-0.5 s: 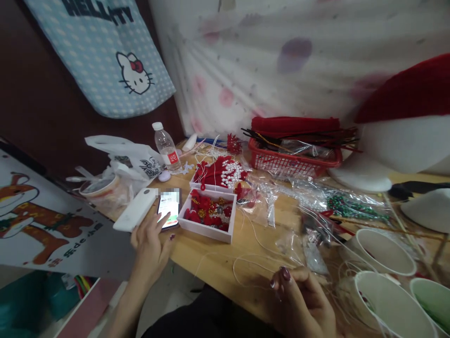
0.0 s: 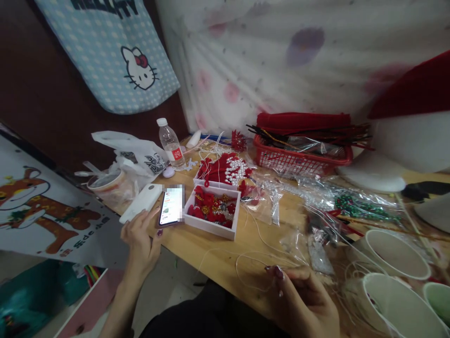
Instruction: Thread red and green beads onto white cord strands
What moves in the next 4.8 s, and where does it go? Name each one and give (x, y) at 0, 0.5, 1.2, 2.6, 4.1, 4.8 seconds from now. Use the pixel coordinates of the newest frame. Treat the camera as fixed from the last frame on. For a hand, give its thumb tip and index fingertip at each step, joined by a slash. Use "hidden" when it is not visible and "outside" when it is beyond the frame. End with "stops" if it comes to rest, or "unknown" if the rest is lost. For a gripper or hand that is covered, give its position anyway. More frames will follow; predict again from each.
left hand: (158, 226)/(158, 208) (163, 213)/(164, 196) (153, 224)/(154, 207) (165, 221)/(159, 203) (175, 224)/(160, 199) (174, 224)/(160, 201)
right hand: (276, 271)/(279, 277) (272, 271)/(275, 278) (269, 272)/(270, 277) (266, 274)/(268, 279) (263, 272)/(265, 278) (260, 273)/(261, 277)

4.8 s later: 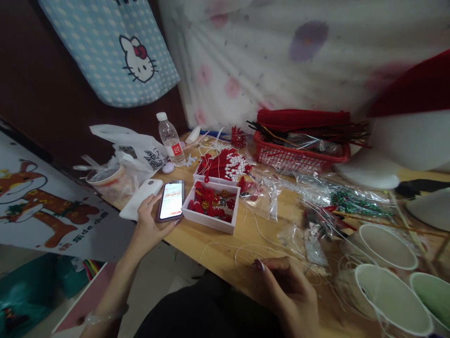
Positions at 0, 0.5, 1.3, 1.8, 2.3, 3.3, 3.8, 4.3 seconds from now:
left hand: (174, 218)/(161, 195) (177, 220)/(165, 201) (169, 212)/(164, 196) (174, 213)/(167, 193) (176, 212)/(160, 187) (175, 218)/(164, 195) (178, 210)/(165, 187) (177, 213)/(161, 189)
right hand: (258, 264)/(259, 268) (260, 268)/(262, 279) (262, 268)/(264, 276) (262, 266)/(263, 277) (261, 267)/(262, 277) stops

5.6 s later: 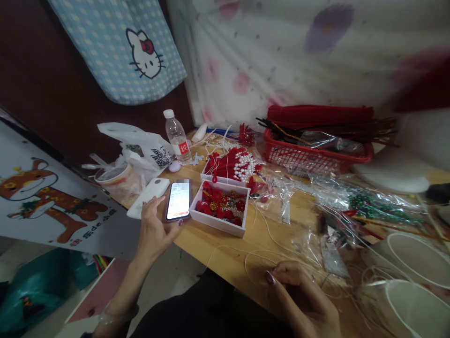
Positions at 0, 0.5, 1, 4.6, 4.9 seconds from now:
left hand: (179, 218)/(165, 198) (182, 219)/(166, 197) (190, 218)/(169, 191) (178, 219)/(173, 204) (180, 214)/(173, 193)

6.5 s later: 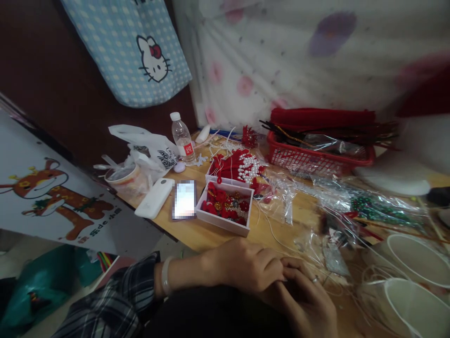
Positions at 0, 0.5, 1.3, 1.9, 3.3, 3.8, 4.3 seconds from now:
thin white cord strand: (280, 276) (273, 277) (260, 260) (259, 261) hidden hidden (259, 259)
left hand: (288, 279)/(269, 269) (283, 275)/(263, 267) (203, 233)/(202, 230) (183, 218)/(173, 195) (188, 226)/(170, 204) (188, 226)/(172, 205) (189, 226)/(179, 204)

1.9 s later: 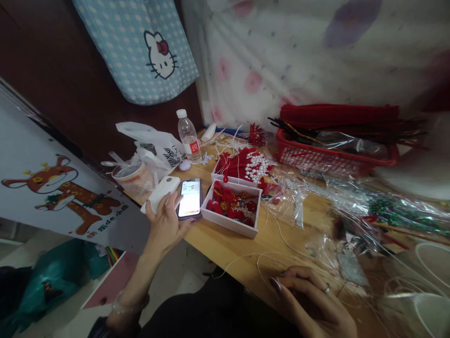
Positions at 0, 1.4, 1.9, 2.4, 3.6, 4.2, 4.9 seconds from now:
thin white cord strand: (267, 265) hidden hidden (267, 264) (270, 266) (286, 285) (269, 270)
left hand: (188, 218)/(178, 194) (193, 225)/(175, 203) (192, 226)/(177, 204) (194, 226)/(184, 203) (221, 242)/(220, 229) (277, 275)/(276, 273) (175, 221)/(181, 227)

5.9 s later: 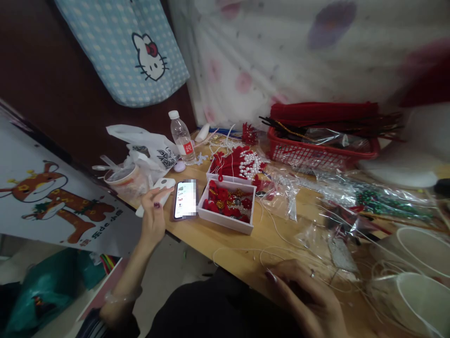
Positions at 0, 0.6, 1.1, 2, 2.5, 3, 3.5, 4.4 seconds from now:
thin white cord strand: (268, 257) (268, 258) (267, 257) (268, 262) (267, 261) (283, 275) (283, 267) (286, 268)
left hand: (157, 203)/(168, 190) (168, 214)/(170, 200) (174, 213)/(172, 200) unknown
right hand: (273, 276)/(271, 284) (273, 276)/(270, 283) (270, 277)/(268, 283) (269, 279)/(266, 288) (268, 279)/(267, 289) (283, 273)/(281, 283) (287, 273)/(283, 281) (295, 274)/(292, 284)

